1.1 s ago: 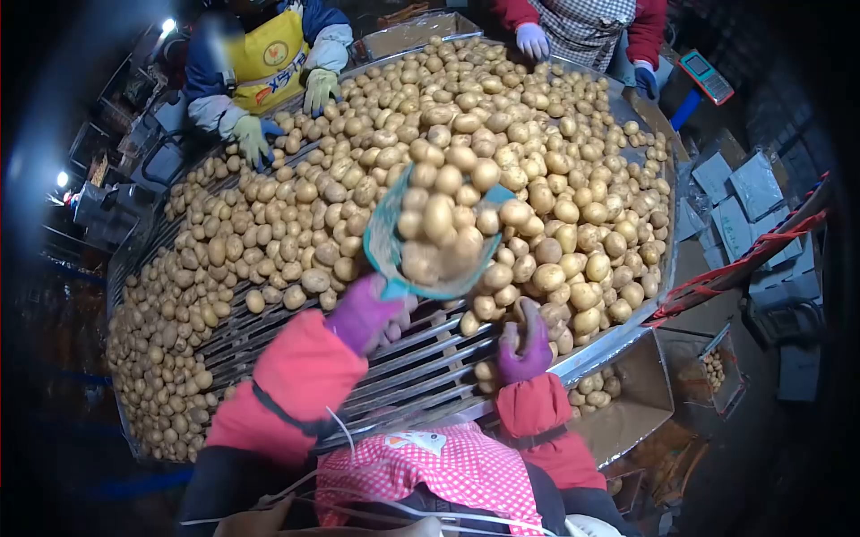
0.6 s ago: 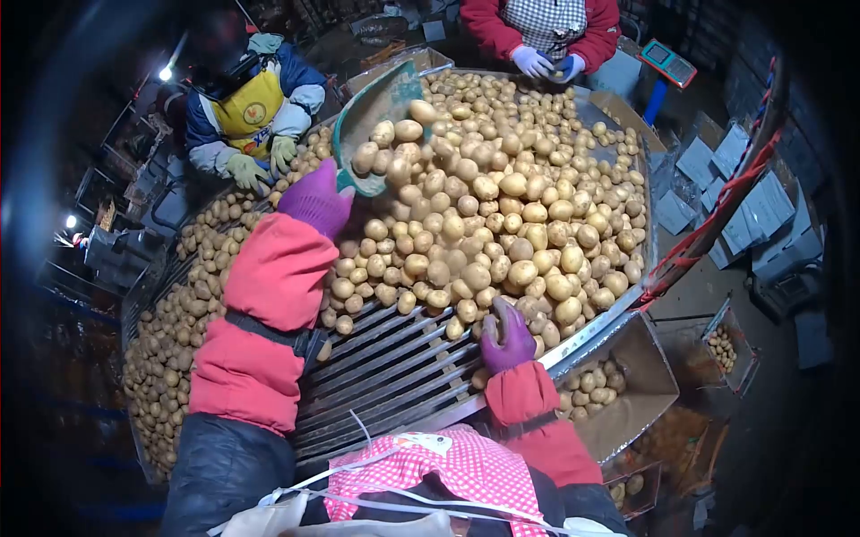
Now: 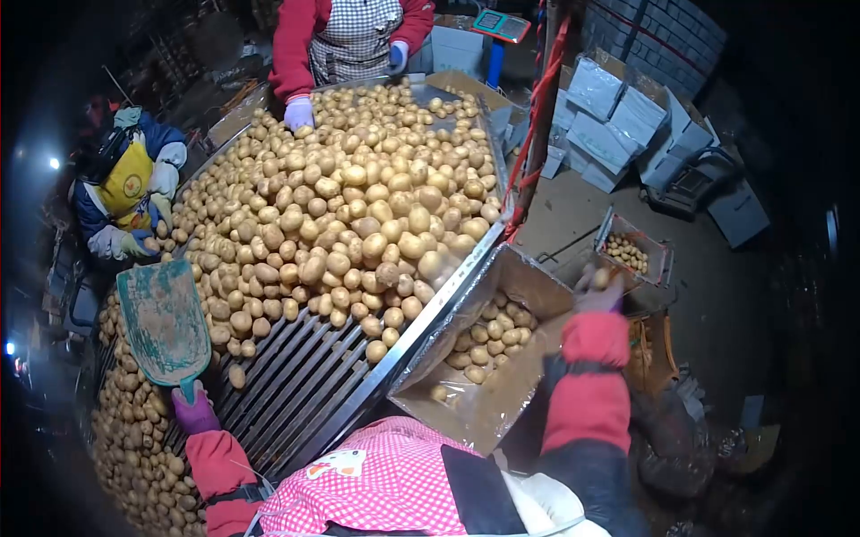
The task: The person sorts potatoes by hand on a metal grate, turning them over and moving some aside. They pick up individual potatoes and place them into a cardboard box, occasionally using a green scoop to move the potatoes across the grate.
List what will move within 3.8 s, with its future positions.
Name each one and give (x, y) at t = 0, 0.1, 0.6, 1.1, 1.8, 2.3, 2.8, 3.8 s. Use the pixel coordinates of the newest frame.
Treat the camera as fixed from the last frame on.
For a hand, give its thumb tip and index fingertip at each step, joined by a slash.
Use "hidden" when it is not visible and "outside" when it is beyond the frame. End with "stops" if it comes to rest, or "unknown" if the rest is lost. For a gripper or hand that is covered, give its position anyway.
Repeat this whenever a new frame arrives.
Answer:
green plastic scoop: (164, 322) (169, 320) (162, 394) (213, 393) (224, 296) (203, 202) (193, 145) (150, 399)
scoopful of potatoes: hidden hidden hidden (215, 331) (225, 283) (218, 194) hidden hidden
left hand: (196, 381)/(188, 379) (202, 381)/(195, 380) (180, 448)/(176, 446) (206, 438)/(206, 440) (235, 337)/(231, 339) (197, 234)/(191, 238) (179, 204)/(166, 198) (191, 452)/(178, 445)
right hand: (610, 274)/(593, 271) (632, 265)/(615, 259) (418, 318)/(412, 301) (386, 310)/(386, 292) (391, 314)/(386, 292) (391, 310)/(384, 290) (393, 307)/(382, 290) (301, 320)/(286, 309)

